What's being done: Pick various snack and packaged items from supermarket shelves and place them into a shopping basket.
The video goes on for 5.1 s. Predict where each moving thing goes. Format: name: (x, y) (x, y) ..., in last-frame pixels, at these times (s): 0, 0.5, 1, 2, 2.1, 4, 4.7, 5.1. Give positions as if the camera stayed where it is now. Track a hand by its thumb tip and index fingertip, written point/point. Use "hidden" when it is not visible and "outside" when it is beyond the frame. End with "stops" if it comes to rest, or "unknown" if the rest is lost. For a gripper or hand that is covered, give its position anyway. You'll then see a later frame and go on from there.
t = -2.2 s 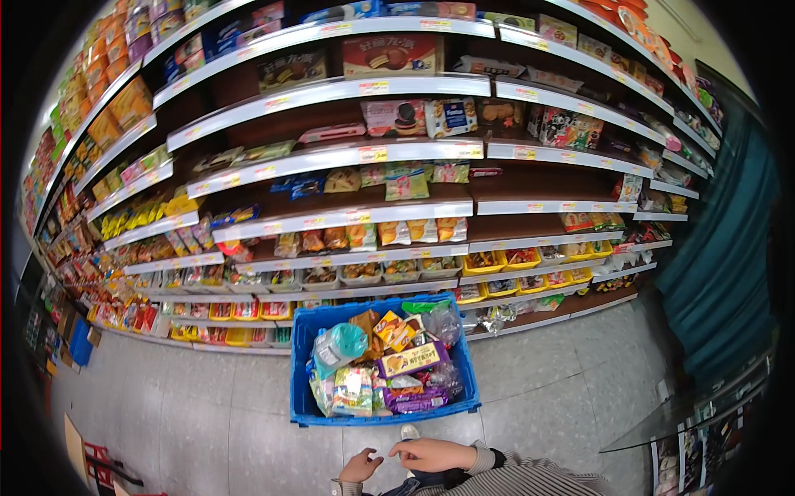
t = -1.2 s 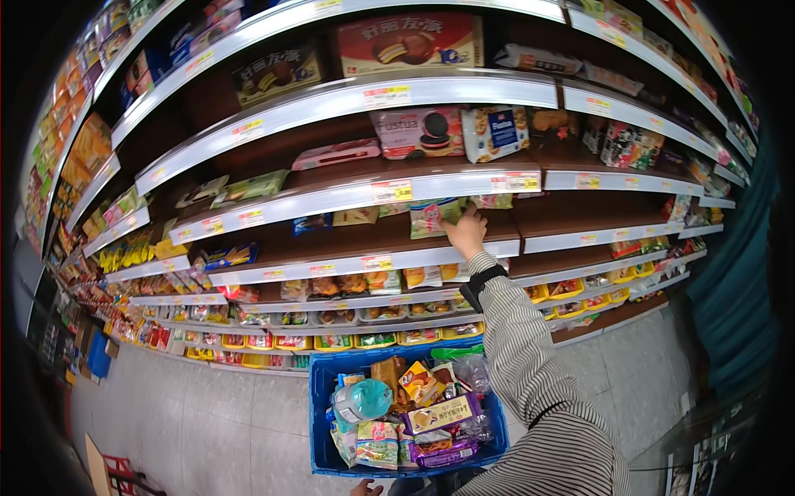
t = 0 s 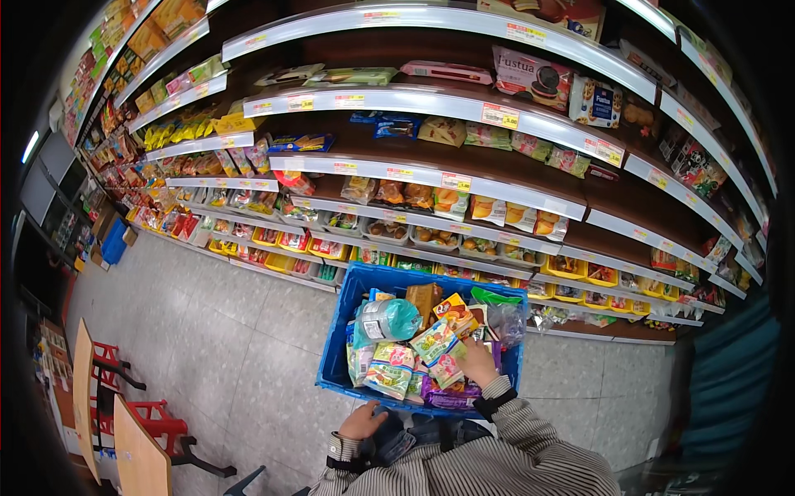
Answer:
left hand: (387, 415)/(378, 404) (331, 417)/(327, 407) (264, 419)/(262, 415) (257, 339)/(256, 338) (257, 338)/(256, 337) (301, 228)/(303, 215) (302, 237)/(311, 215) (297, 236)/(308, 216)
right hand: (457, 360)/(467, 347) (393, 367)/(396, 362) (309, 384)/(312, 379) (299, 332)/(303, 331) (301, 332)/(305, 331) (338, 299)/(343, 298) (334, 278)/(340, 278) (334, 280)/(340, 281)

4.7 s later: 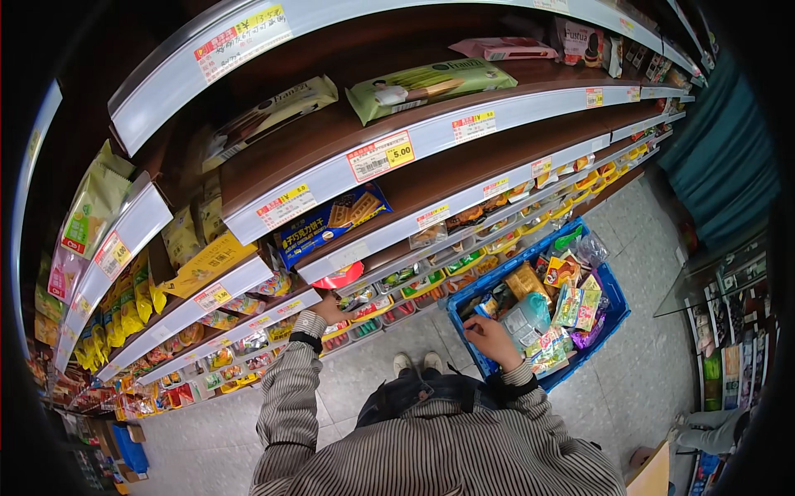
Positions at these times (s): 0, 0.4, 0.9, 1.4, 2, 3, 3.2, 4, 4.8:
bunch of small green and silver snack sachets: hidden hidden (392, 337) (442, 345) (488, 311) stops
left hand: (361, 316)/(341, 286) (356, 319)/(347, 289) (386, 361)/(386, 340) (419, 359)/(419, 337) (374, 340)/(371, 329) (362, 291)/(343, 270) (349, 290)/(335, 273) (332, 282)/(334, 283) (345, 319)/(359, 320)
right hand: (472, 333)/(473, 329) (473, 335)/(475, 330) (451, 351)/(451, 324) (460, 366)/(460, 342) (482, 335)/(494, 322) (481, 353)/(486, 342) (480, 352)/(486, 342) (474, 350)/(477, 339) (475, 354)/(479, 338)

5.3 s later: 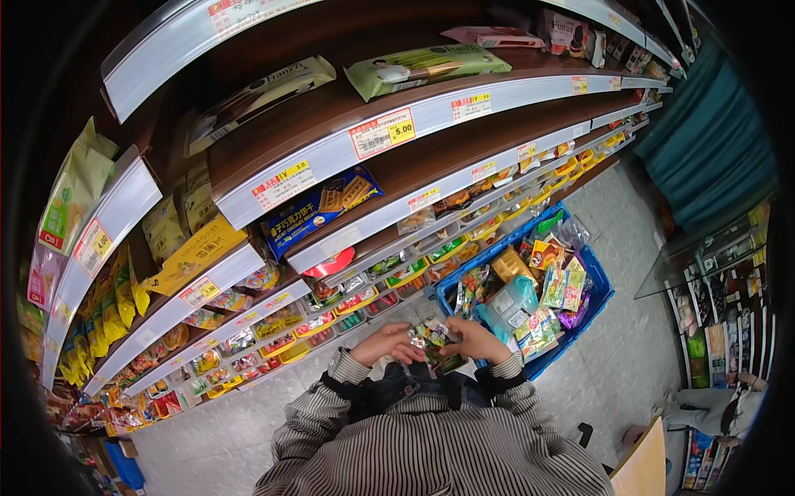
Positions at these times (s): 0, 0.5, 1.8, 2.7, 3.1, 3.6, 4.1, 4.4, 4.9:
bunch of small green and silver snack sachets: (434, 340) (545, 321) (547, 333) stops
bunch of small silver snack sachets: hidden hidden hidden (323, 306) (432, 340) (525, 296) (500, 283) (490, 282) (485, 292)
left hand: (407, 332)/(416, 332) (354, 316)/(357, 318) (342, 296)/(334, 282) (314, 312)/(311, 295) (380, 350)/(394, 345) (384, 338)/(388, 327) (374, 342)/(374, 334) (370, 344)/(369, 337) (384, 341)/(384, 334)
right hand: (441, 352)/(448, 334) (529, 330)/(537, 327) (484, 338)/(489, 335) (480, 340)/(485, 335) (448, 341)/(453, 308) (487, 311)/(493, 297) (485, 300)/(487, 298) (477, 307)/(482, 300) (477, 309)/(478, 300)

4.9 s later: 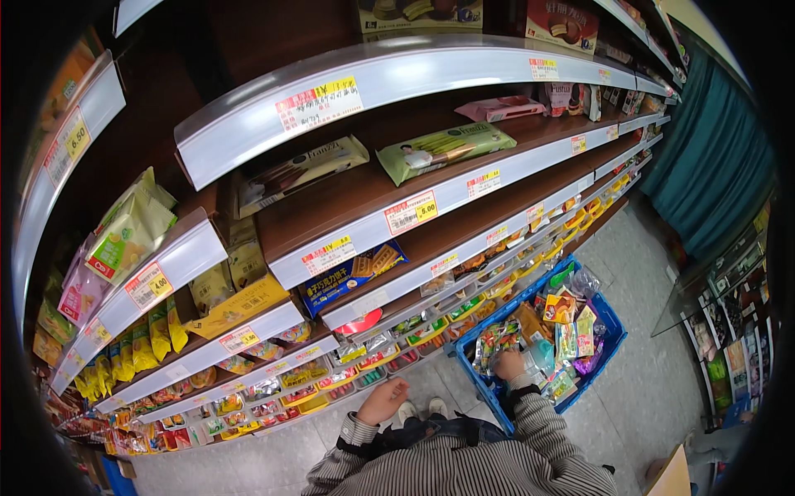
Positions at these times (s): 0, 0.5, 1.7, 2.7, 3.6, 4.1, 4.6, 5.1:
left hand: (406, 394)/(406, 388) outside unknown
right hand: (494, 364)/(495, 356) (602, 397)/(619, 376) unknown

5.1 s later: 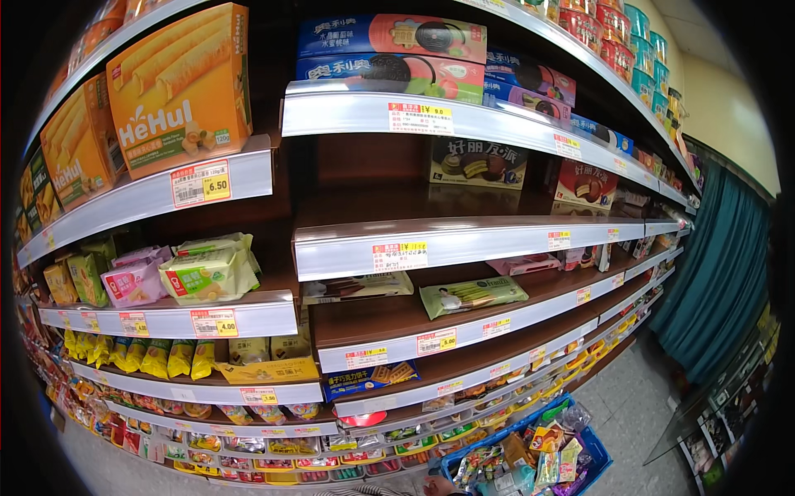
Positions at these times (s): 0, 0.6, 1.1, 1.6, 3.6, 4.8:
right hand: (424, 479)/(425, 482) (422, 482)/(422, 484) (425, 482)/(425, 485) (417, 482)/(416, 484) (425, 481)/(428, 485) (456, 411)/(446, 410)

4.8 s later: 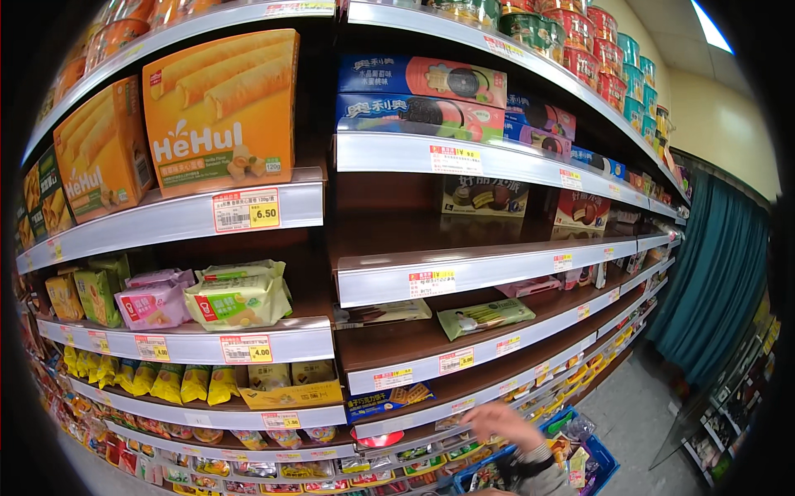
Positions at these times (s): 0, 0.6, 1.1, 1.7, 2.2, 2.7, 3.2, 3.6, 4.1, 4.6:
blue and peach Oreo box: (424, 78) (424, 78) (423, 76) (592, 248) (588, 467) outside stops
blue and pink Oreo box: (542, 114) (542, 114) (542, 114) (542, 114) (542, 114) (542, 114) (542, 114) (542, 114) (525, 112) (535, 111)
left hand: outside (427, 494)/(441, 489) (424, 491)/(439, 482) outside outside outside (430, 495)/(437, 491) (420, 483)/(428, 477) (406, 480)/(417, 473) (408, 480)/(418, 474)
right hand: (474, 423)/(465, 424) (527, 147)/(537, 122) (493, 83)/(514, 81) (692, 282)/(689, 251) (605, 477)/(613, 474) outside (578, 430)/(584, 423) (598, 203)/(607, 184) (562, 138)/(569, 140) (573, 128)/(571, 126)

